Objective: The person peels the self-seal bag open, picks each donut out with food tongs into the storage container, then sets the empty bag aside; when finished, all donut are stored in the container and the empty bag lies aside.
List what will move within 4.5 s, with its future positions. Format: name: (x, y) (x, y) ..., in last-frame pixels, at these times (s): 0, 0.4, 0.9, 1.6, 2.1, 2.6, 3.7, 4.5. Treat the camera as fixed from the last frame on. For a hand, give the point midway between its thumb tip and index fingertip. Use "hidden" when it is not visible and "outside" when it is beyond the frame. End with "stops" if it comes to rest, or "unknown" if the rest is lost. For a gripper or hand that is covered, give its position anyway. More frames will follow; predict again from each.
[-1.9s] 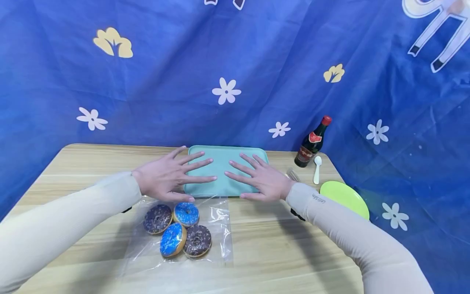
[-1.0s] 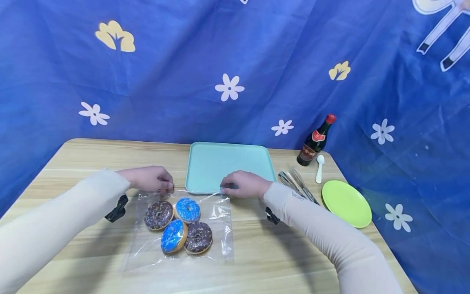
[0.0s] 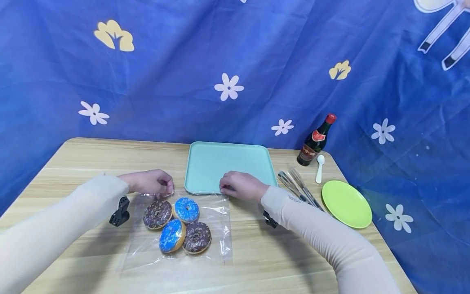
left hand: (156, 194) (157, 194) (157, 196) (156, 196) (156, 197) (161, 193) (175, 212) (176, 212)
right hand: (209, 193) (209, 194) (211, 190) (220, 190) (219, 184) (212, 205) (223, 207) (220, 217)

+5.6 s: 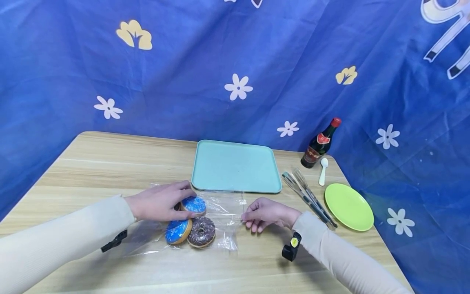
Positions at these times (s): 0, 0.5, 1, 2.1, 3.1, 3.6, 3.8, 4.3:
left hand: (183, 208) (183, 207) (183, 207) (183, 207) (188, 207) (194, 212) (193, 212) (194, 206)
right hand: (230, 223) (225, 229) (224, 235) (238, 229) (218, 218) stops

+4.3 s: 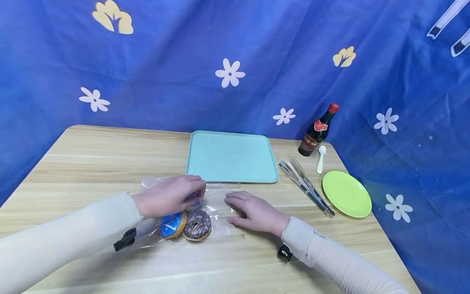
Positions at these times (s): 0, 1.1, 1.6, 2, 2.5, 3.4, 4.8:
metal food tongs: (305, 185) (305, 185) (305, 185) (305, 185) (303, 185) (304, 176) (247, 213)
right hand: (214, 210) (213, 209) (214, 210) (233, 199) (290, 178) (293, 180) (235, 213)

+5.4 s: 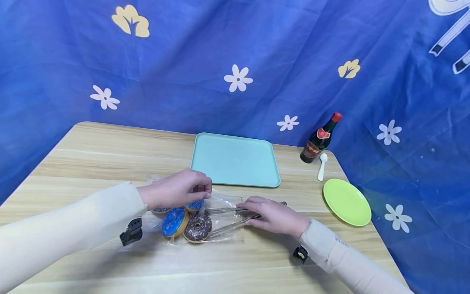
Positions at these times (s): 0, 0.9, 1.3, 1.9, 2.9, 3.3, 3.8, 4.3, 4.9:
metal food tongs: (241, 216) (256, 214) (277, 213) (299, 190) (244, 153) (237, 152) (243, 153) (269, 169) (281, 204)
chocolate sprinkled donut: (198, 227) (213, 225) (236, 219) (264, 181) (220, 144) (214, 141) stops
right hand: (228, 216) (242, 215) (264, 214) (287, 194) (235, 157) (227, 155) (234, 155) (258, 172) (268, 207)

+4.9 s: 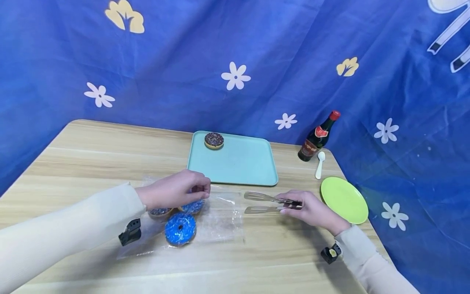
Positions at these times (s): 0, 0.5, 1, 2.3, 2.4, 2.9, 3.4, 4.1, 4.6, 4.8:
metal food tongs: (279, 203) (249, 206) (231, 205) (269, 208) (275, 207) (302, 180) (284, 163) (271, 155) (272, 156) (276, 159)
blue frosted donut: (191, 205) (191, 205) (191, 205) (225, 208) (231, 208) (267, 171) (257, 151) (247, 145) stops
right hand: (266, 206) (237, 209) (220, 209) (254, 209) (260, 209) (293, 184) (275, 165) (262, 157) (264, 158) (266, 160)

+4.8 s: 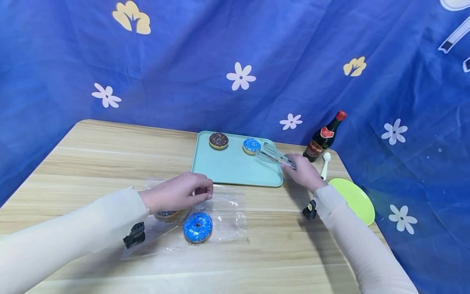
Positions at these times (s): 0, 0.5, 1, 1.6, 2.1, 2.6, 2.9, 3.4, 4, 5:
metal food tongs: (281, 160) (287, 180) (273, 206) (247, 214) (240, 216) (240, 216) (238, 217) (236, 220) (235, 220) (279, 201)
blue frosted donut: (197, 227) (197, 227) (197, 227) (197, 227) (197, 231) (195, 232) (191, 233) (189, 233) (188, 233) (240, 204)
left hand: (197, 199) (198, 198) (198, 198) (199, 198) (197, 198) (198, 198) (197, 200) (198, 199) (197, 199) (196, 189)
right hand: (271, 160) (275, 181) (259, 207) (233, 214) (226, 217) (227, 217) (225, 217) (224, 220) (222, 221) (267, 203)

